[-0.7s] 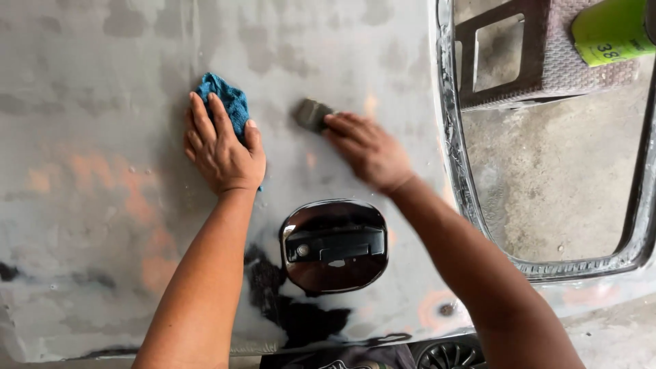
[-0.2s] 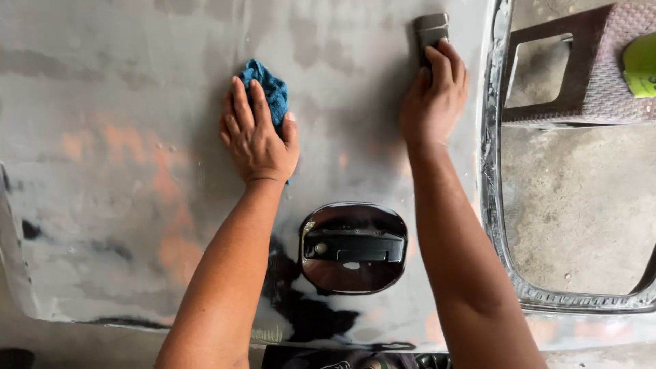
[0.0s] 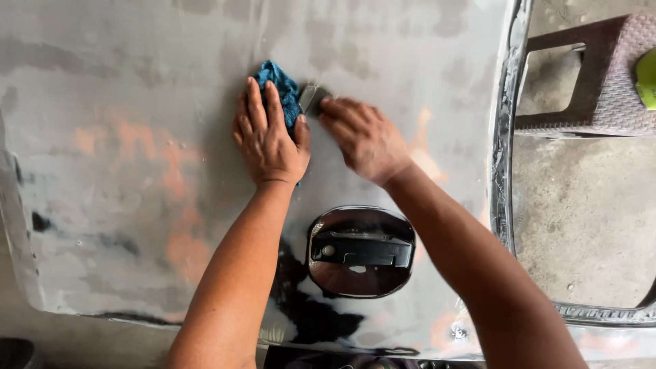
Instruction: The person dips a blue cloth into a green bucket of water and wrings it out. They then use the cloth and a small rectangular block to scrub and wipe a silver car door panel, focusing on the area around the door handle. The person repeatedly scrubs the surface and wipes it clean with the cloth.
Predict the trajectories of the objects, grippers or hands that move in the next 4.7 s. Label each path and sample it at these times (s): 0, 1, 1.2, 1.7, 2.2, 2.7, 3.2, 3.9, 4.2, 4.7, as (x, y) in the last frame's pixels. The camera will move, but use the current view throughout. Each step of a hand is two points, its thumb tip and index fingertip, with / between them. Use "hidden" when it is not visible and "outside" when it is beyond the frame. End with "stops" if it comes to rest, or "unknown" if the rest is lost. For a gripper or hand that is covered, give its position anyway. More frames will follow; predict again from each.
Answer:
blue cloth: (278, 92) (275, 97) (275, 95) (276, 95) (279, 90) (285, 89) (488, 186) (412, 151) (457, 282) (242, 303)
small rectangular sanding block: (316, 100) (467, 77) (350, 163) (337, 169) (470, 138) (449, 186) (491, 259) (501, 284) (504, 285) (495, 302)
left hand: (299, 118)/(266, 84) (299, 121)/(267, 86) (300, 120)/(267, 85) (300, 120)/(268, 85) (300, 119)/(269, 85) (308, 111)/(281, 77) (479, 210)/(495, 177) (417, 187)/(421, 151) (438, 305)/(459, 281) (256, 324)/(249, 297)
right hand: (356, 115)/(340, 96) (458, 112)/(461, 91) (380, 188)/(368, 163) (370, 200)/(360, 175) (439, 175)/(446, 161) (451, 221)/(453, 200) (482, 283)/(489, 266) (491, 304)/(501, 290) (491, 305)/(504, 292) (479, 318)/(492, 302)

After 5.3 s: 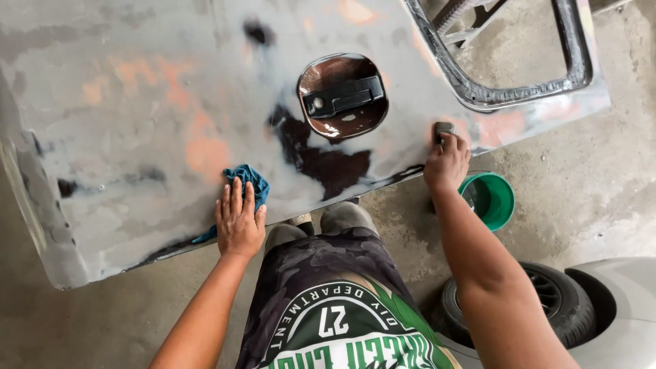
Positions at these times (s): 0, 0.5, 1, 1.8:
blue cloth: (247, 188) (241, 187) (331, 159) (298, 164)
small rectangular sanding block: (444, 133) (414, 133) (373, 157) (428, 77)
left hand: (264, 206)/(249, 181) (264, 197)/(242, 180) (347, 178)/(329, 156) (317, 176)/(294, 158)
right hand: (432, 149)/(434, 135) (421, 151)/(413, 137) (400, 165)/(383, 156) (426, 99)/(423, 83)

